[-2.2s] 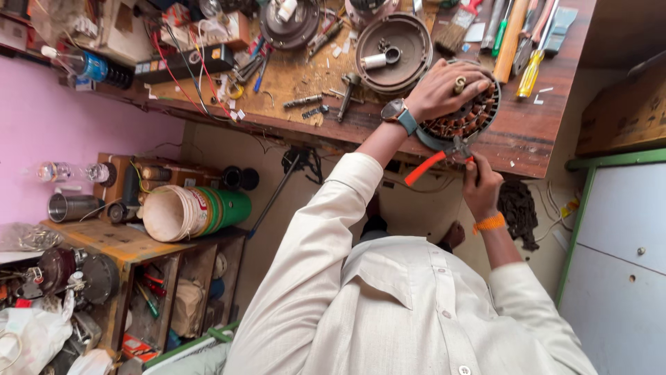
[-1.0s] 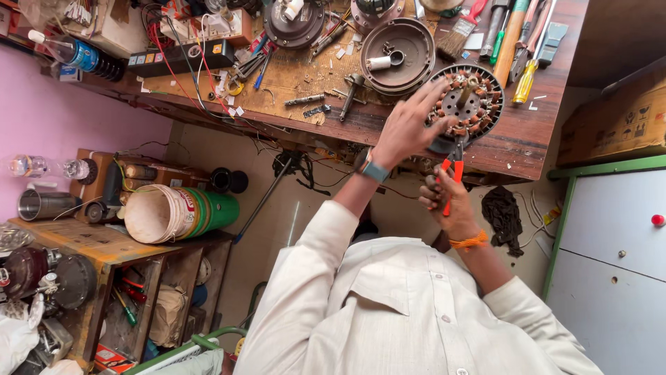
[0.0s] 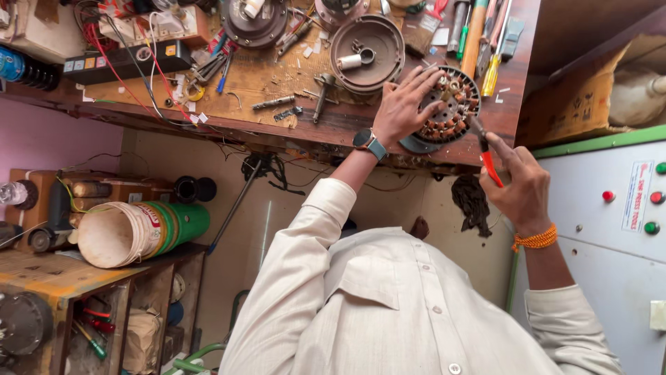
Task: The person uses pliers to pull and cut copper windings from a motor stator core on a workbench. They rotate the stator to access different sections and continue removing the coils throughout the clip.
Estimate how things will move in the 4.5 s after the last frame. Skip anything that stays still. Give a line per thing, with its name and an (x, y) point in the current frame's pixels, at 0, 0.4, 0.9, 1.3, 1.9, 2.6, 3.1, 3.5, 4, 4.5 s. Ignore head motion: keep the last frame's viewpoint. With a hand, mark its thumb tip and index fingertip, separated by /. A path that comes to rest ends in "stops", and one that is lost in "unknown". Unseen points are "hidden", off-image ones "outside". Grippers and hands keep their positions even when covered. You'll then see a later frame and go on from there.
copper-wound motor stator: (445, 104) (441, 105) (441, 105) (441, 105) (438, 112) (438, 112) (435, 110) (439, 103) (431, 109) (439, 110)
red-handled cutting pliers: (486, 154) (488, 150) (505, 137) (467, 161) (437, 161) (424, 165) (437, 163) (432, 155) (433, 163) (434, 172)
left hand: (443, 105)/(440, 70) (429, 108)/(425, 80) (462, 164)/(478, 161) (442, 158)/(437, 167) (460, 102)/(461, 83) (454, 99)/(454, 81) (453, 95)/(453, 87) (431, 107)/(421, 85) (426, 198)/(409, 201) (460, 96)/(456, 81)
right hand: (481, 162)/(484, 128) (484, 163)/(475, 148) (508, 151)/(509, 129) (488, 177)/(485, 159) (458, 172)/(451, 158) (441, 166)/(436, 160) (453, 169)/(456, 157) (444, 168)/(441, 154) (441, 168)/(415, 175) (420, 182)/(425, 185)

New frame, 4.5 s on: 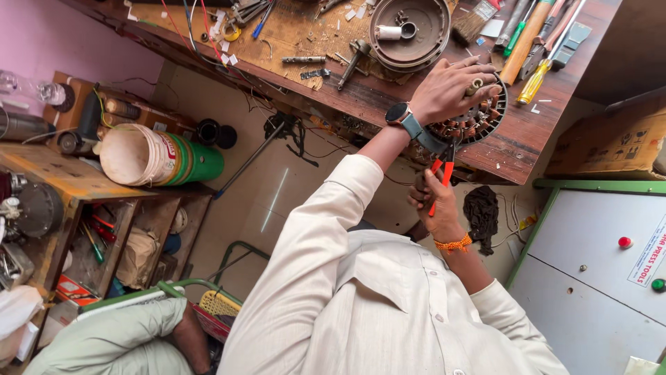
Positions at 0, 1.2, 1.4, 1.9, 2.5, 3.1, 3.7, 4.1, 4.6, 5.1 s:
copper-wound motor stator: (468, 104) (475, 97) (475, 97) (475, 97) (477, 91) (478, 95) (503, 82) (463, 91) (461, 87) (454, 90)
red-handled cutting pliers: (444, 167) (408, 161) (360, 79) (304, 19) (314, 31) stops
left hand: (493, 93)/(494, 78) (390, 86)/(398, 76) (291, 89)/(292, 85) (291, 101)/(296, 100) (471, 80)/(480, 57) (463, 69)/(467, 67) (395, 87)/(397, 70) (325, 130)/(339, 126) (325, 107)/(333, 110) (354, 121)/(355, 118)
right hand: (427, 174)/(432, 179) (395, 170)/(407, 164) (353, 94)/(367, 77) (305, 31)/(312, 20) (508, 257)/(504, 255) (549, 129)/(527, 116) (481, 102)/(525, 48) (444, 128)/(477, 64) (442, 103)/(470, 83) (507, 194)/(507, 191)

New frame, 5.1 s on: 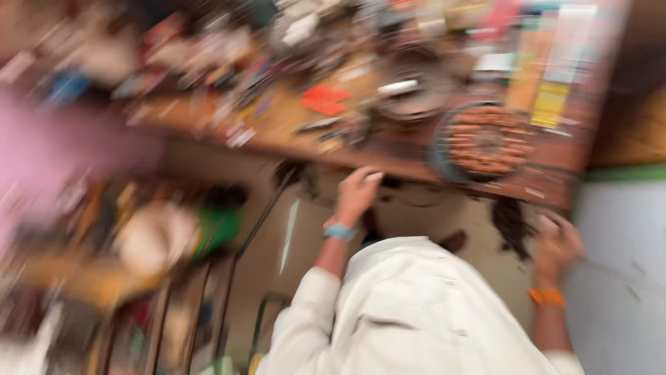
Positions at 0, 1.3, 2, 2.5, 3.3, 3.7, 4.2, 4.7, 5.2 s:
left hand: (377, 175)/(376, 171) (307, 265)/(306, 259) (298, 250)/(298, 245) (320, 249)/(322, 246) (411, 220)/(409, 216) (418, 237)/(414, 234) (366, 212)/(361, 208) (292, 249)/(292, 247) (255, 320)/(258, 319)

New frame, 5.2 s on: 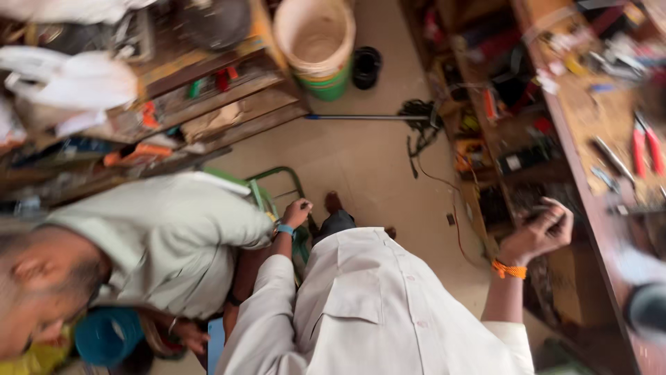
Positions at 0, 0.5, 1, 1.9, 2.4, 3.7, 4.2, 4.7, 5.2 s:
teal-handled pliers: hidden hidden hidden hidden hidden (327, 138) (454, 177) outside outside
left hand: (319, 198)/(318, 199) (297, 148)/(303, 149) (291, 133)/(295, 129) (256, 41)/(249, 36) (240, 30)/(228, 27) (319, 137)/(302, 127) (445, 173)/(448, 171) (582, 249)/(575, 261) outside
right hand: (564, 207)/(544, 205) (347, 90)/(346, 98) (281, 50)/(285, 25) (275, 47)/(272, 8) (279, 46)/(276, 11) (340, 119)/(330, 127) (471, 188)/(471, 178) outside outside

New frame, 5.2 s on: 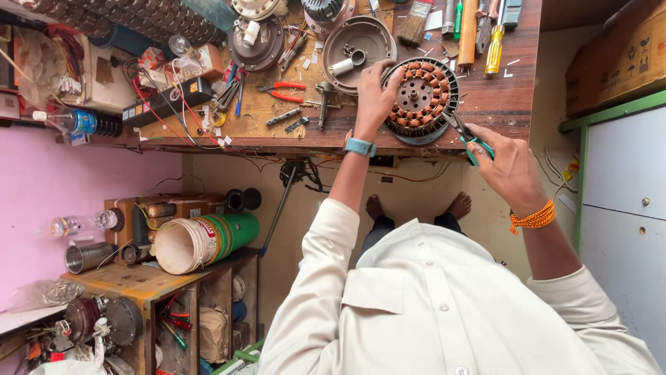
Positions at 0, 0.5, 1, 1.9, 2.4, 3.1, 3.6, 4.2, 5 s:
teal-handled pliers: (469, 141) (454, 148) (461, 143) (462, 134) (450, 148) (448, 151) (442, 147) (436, 156) (441, 143)
left hand: (401, 68)/(394, 59) (416, 65)/(419, 56) (420, 63)/(415, 56) (430, 61)/(417, 49) (428, 69)/(411, 47) (428, 66)/(413, 55) (416, 69)/(402, 61) (425, 69)/(409, 59) (422, 68)/(406, 62)
right hand: (471, 144)/(470, 123) (450, 148)/(451, 124) (452, 157)/(458, 127) (461, 148)/(458, 125) (440, 159)/(446, 167) (446, 149)/(434, 152) (432, 160)/(438, 165) (445, 146)/(410, 147) (439, 150)/(440, 136)

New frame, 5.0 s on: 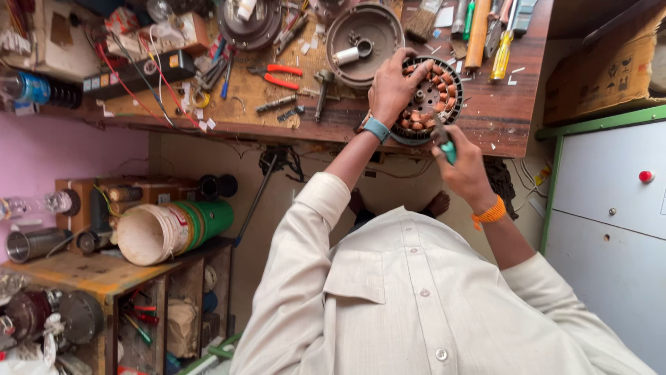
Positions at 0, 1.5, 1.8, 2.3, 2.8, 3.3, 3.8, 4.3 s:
copper-wound motor stator: (425, 97) (429, 96) (424, 95) (430, 99) (434, 94) (439, 99) (434, 102) (427, 95)
teal-handled pliers: (444, 144) (478, 147) (463, 151) (451, 150) (464, 150) (468, 156) (459, 160) (507, 158)
left hand: (430, 64)/(412, 56) (433, 127)/(438, 60) (436, 39)/(431, 28) (444, 49)/(444, 48) (452, 54)/(431, 61) (447, 50)/(436, 58) (435, 53)/(426, 56) (440, 61)/(432, 55)
right hand: (442, 151)/(444, 136) (483, 157)/(489, 138) (459, 157)/(464, 135) (446, 150)/(454, 126) (456, 159)/(465, 128) (463, 164)/(462, 150) (452, 171)/(450, 162) (494, 160)/(500, 159)

